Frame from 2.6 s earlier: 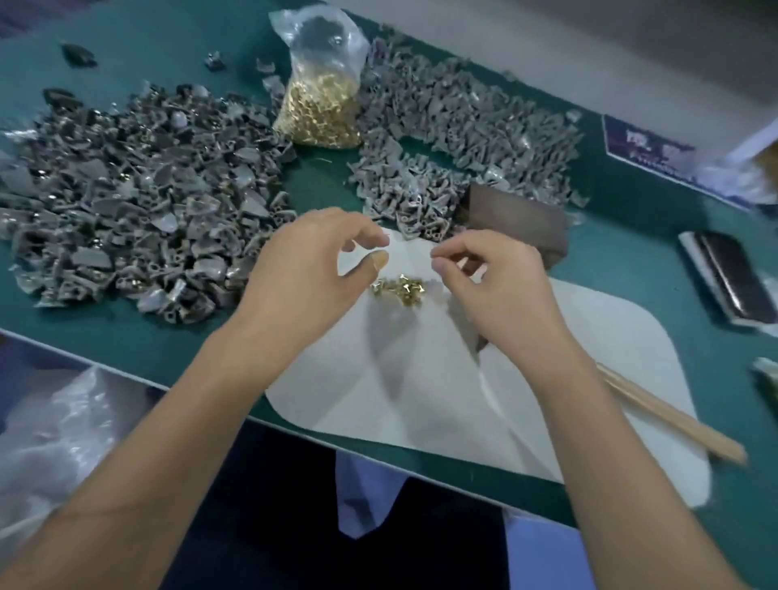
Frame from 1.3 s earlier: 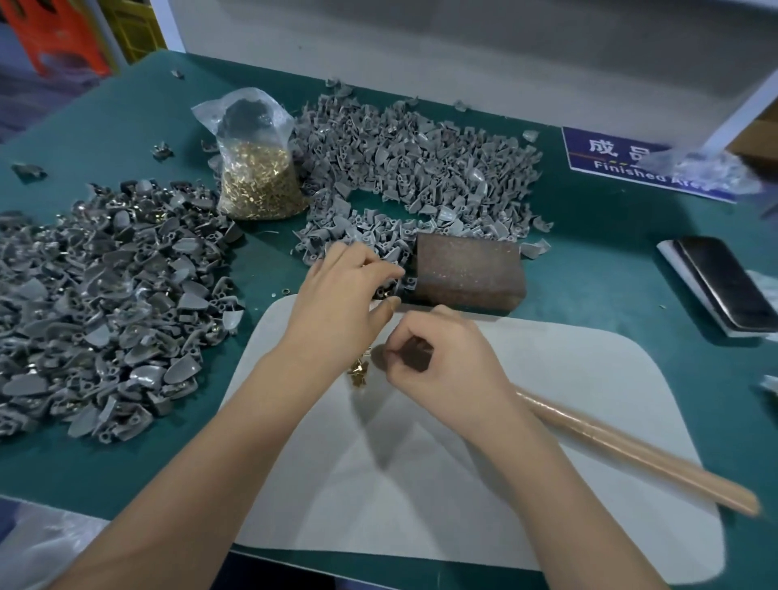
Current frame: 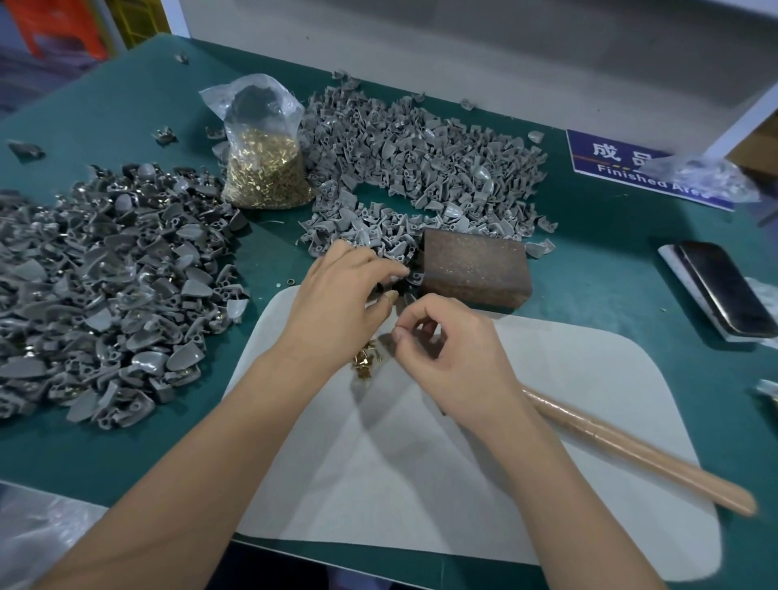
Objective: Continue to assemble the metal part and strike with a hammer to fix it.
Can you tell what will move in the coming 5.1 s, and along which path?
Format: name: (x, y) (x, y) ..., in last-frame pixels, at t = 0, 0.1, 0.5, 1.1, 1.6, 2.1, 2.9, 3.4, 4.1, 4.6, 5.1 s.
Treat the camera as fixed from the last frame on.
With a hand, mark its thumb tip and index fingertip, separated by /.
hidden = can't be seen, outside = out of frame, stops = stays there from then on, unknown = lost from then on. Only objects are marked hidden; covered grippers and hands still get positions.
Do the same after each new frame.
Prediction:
small grey metal part: hidden hidden (410, 296) (436, 270) (495, 251) (480, 239) (467, 262) (465, 260) hidden hidden hidden
left hand: (389, 291)/(402, 265) (387, 289)/(400, 262) (404, 304)/(416, 272) (423, 267)/(428, 267) (489, 261)/(506, 239) (481, 250)/(491, 231) (456, 265)/(472, 237) (445, 258)/(472, 228) (459, 287)/(488, 263) (483, 324)/(505, 309) (484, 331)/(496, 321)
right hand: (401, 335)/(400, 333) (400, 335)/(401, 335) (449, 290)/(449, 293) (472, 282)/(474, 287) (505, 261)/(501, 268) (501, 245)/(495, 243) (503, 255)/(500, 253) (499, 256)/(497, 256) (510, 255)/(505, 253) (543, 244)/(538, 245) (540, 255)/(536, 257)

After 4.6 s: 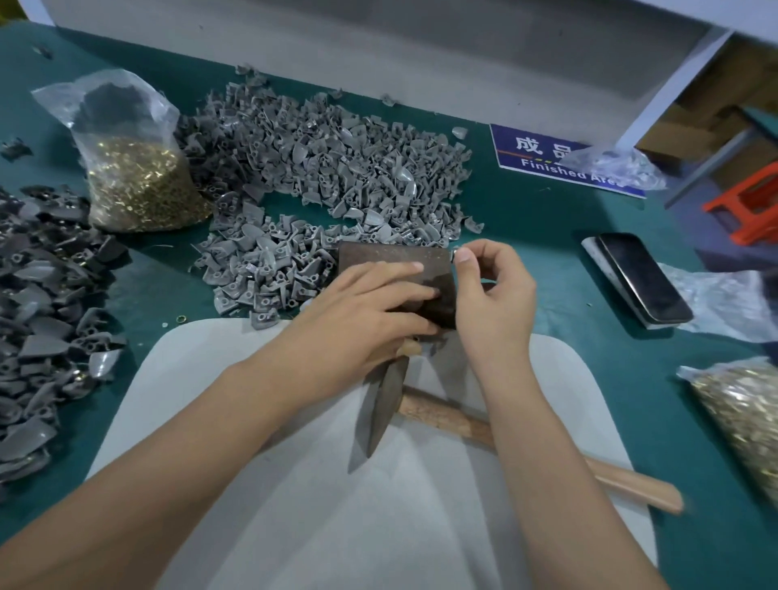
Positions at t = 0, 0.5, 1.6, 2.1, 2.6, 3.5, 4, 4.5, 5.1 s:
wooden-handled hammer: (479, 431) (479, 431) (479, 431) (479, 431) (479, 431) (479, 431) (479, 431) (539, 281) (491, 288)
left hand: (409, 346)/(432, 327) (412, 353)/(425, 340) (376, 282)/(384, 267) (380, 282)/(385, 273) (377, 282)/(383, 274) (381, 276)/(383, 272) stops
right hand: (466, 253)/(461, 255) (464, 264)/(459, 268) (403, 274)/(400, 276) (400, 275)/(397, 278) (399, 277)/(396, 280) (396, 277)/(390, 277) (423, 447)/(433, 412) (502, 258)/(497, 239) (473, 258)/(463, 229)

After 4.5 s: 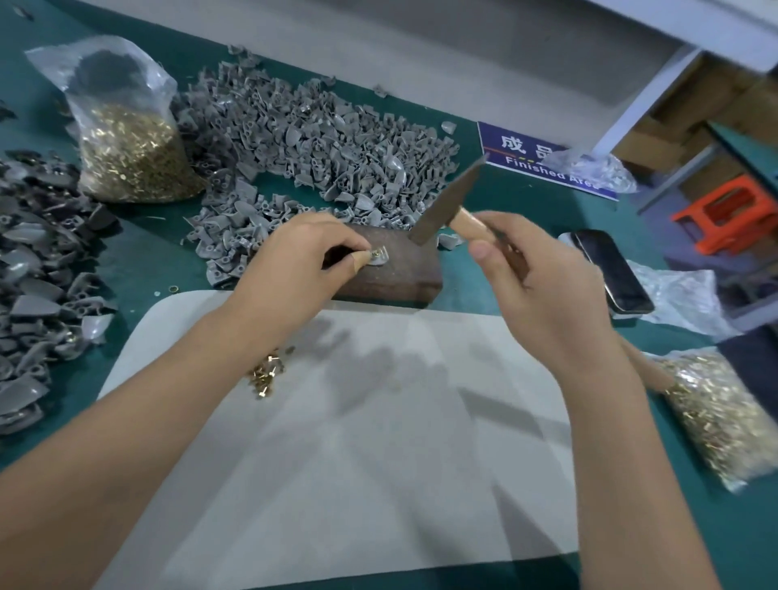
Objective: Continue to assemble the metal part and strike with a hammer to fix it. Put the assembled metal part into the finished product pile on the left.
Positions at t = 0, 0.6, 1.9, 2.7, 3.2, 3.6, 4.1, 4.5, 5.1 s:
wooden-handled hammer: (517, 262) (474, 267) (460, 400) (482, 420) stops
small grey metal part: (378, 257) (377, 260) (378, 259) outside hidden hidden hidden hidden hidden
small grey metal part: hidden hidden hidden hidden hidden hidden hidden (244, 301) (363, 226)
left hand: (368, 252)/(371, 246) (365, 252)/(370, 248) (365, 249)/(368, 247) outside (130, 336)/(144, 328) (231, 366)/(233, 335) (254, 300)/(256, 272) (257, 301)/(249, 291) (368, 227)/(382, 212)
right hand: (484, 238)/(480, 220) (457, 238)/(449, 211) (421, 392)/(415, 370) outside (239, 298)/(230, 302) (308, 345)/(301, 343) (290, 352)/(286, 348) (336, 317)/(336, 318) (457, 268)/(452, 271)

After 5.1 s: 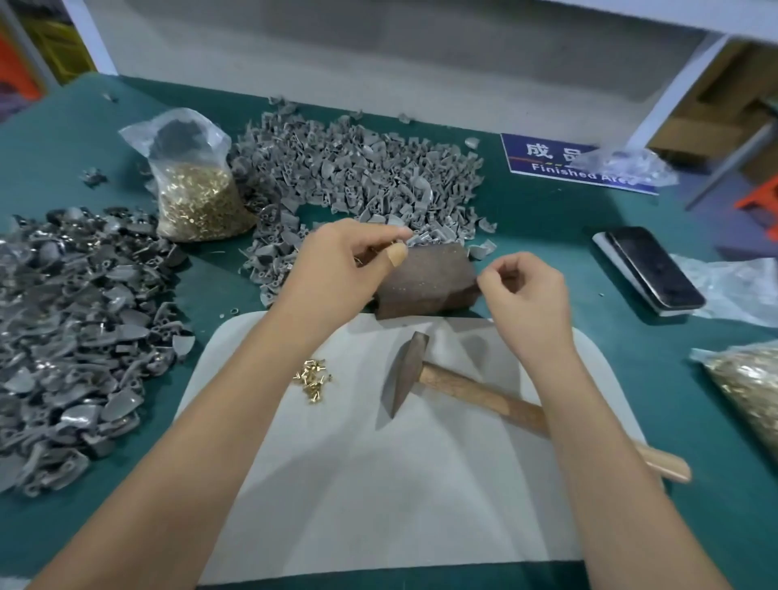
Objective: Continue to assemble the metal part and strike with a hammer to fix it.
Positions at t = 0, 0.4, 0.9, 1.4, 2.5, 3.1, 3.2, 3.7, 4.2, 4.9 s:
small grey metal part: (395, 243) (424, 277) stops
left hand: (399, 244)/(412, 230) (431, 268)/(411, 274) (421, 279)/(416, 270) stops
right hand: (488, 275)/(483, 279) (489, 273)/(487, 274) (465, 263)/(456, 259) (432, 273)/(430, 277) (432, 279)/(425, 281) (430, 273)/(423, 277) (430, 271)/(425, 279) (430, 273)/(425, 283) (429, 270)/(428, 283) (429, 269)/(424, 276)

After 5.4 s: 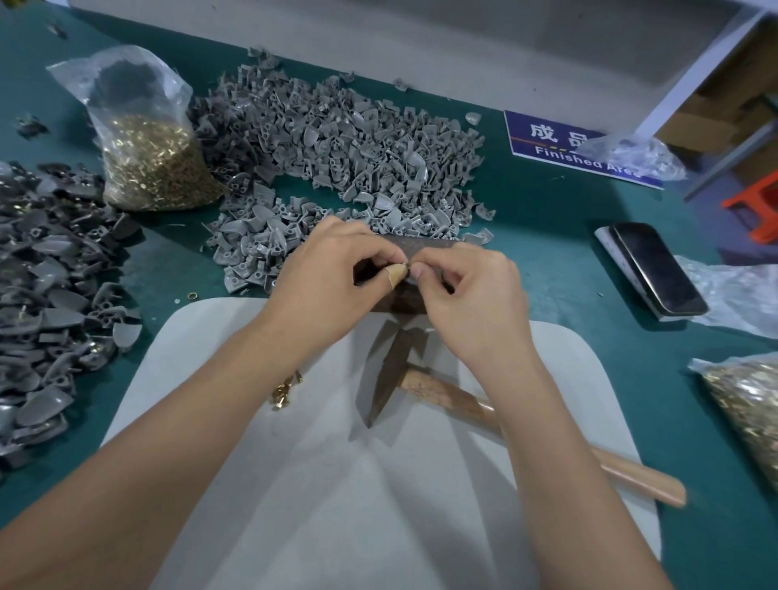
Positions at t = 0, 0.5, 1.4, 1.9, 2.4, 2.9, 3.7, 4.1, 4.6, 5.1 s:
wooden-handled hammer: (484, 411) (484, 411) (484, 411) (474, 412) (539, 289) (515, 279) (519, 271) (494, 298) (518, 273) (517, 296)
right hand: (420, 264)/(413, 274) (422, 267)/(417, 277) (422, 261)/(417, 271) (432, 385)/(427, 364) (532, 274)/(515, 261) (486, 246)/(472, 217) (499, 247)/(493, 210) (472, 265)/(464, 237) (500, 251)/(491, 215) (498, 264)/(487, 236)

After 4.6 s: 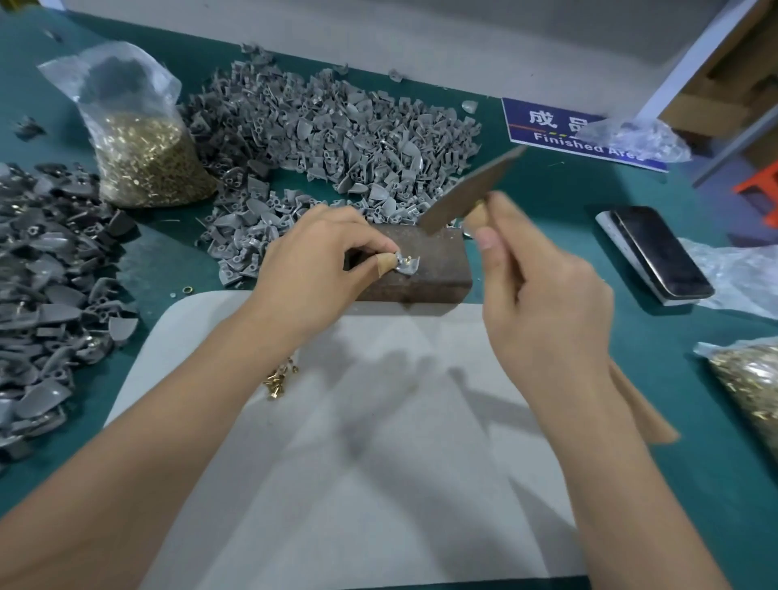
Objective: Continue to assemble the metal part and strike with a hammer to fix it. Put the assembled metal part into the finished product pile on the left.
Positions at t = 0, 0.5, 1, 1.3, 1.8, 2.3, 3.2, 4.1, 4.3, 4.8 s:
wooden-handled hammer: (511, 258) (511, 281) (507, 399) (524, 396) stops
small grey metal part: (407, 265) (405, 264) (404, 271) (339, 290) outside hidden hidden hidden hidden hidden
small grey metal part: hidden hidden hidden hidden hidden hidden hidden (327, 268) (386, 245) (416, 246)
left hand: (396, 253)/(399, 250) (395, 253)/(398, 250) (395, 260)/(395, 254) (318, 296)/(320, 287) outside (22, 287)/(18, 249) (254, 317)/(267, 311) (313, 262)/(316, 263) (377, 245)/(376, 248) (411, 234)/(404, 235)
right hand: (490, 234)/(480, 198) (488, 247)/(477, 220) (453, 370)/(453, 342) (354, 296)/(342, 268) outside (85, 288)/(68, 288) (297, 365)/(298, 364) (405, 270)/(413, 286) (435, 237)/(433, 246) (431, 245)/(426, 251)

